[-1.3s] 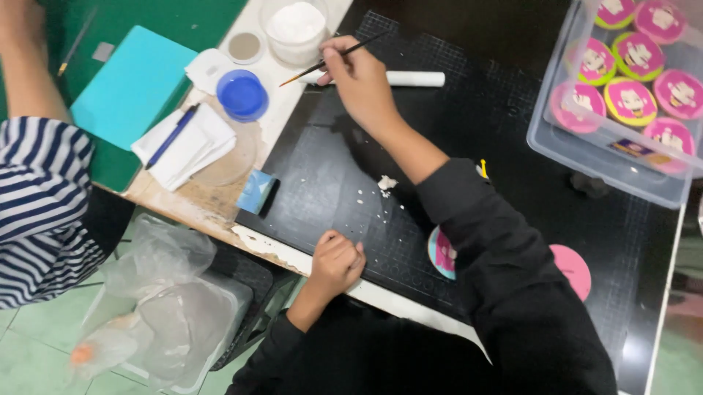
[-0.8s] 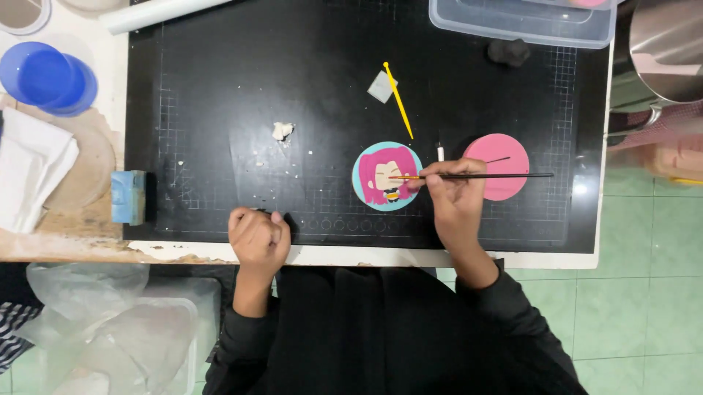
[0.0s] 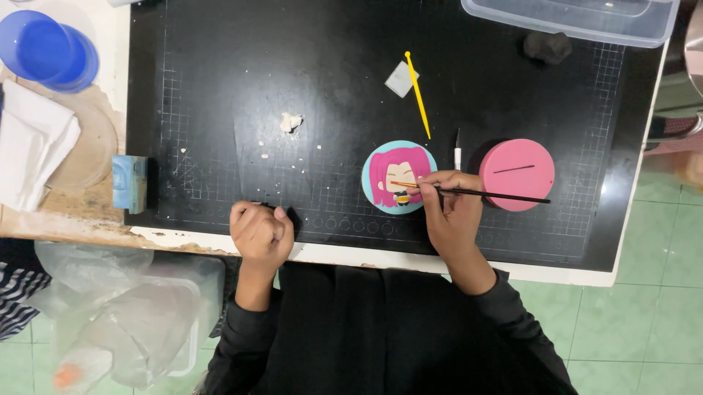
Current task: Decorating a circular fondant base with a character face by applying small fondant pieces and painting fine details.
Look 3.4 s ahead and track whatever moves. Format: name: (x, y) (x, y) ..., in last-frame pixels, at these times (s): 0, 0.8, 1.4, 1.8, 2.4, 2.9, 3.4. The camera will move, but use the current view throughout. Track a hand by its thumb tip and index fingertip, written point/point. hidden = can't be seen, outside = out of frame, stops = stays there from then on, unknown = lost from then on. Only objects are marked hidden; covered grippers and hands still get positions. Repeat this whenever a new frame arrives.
thin black paintbrush: (471, 192) (472, 191) (465, 196) (503, 185) (487, 184) stops
right hand: (426, 181)/(444, 185) (430, 180)/(445, 185) (422, 186)/(440, 189) (452, 175)/(468, 180) (440, 173)/(455, 179) stops

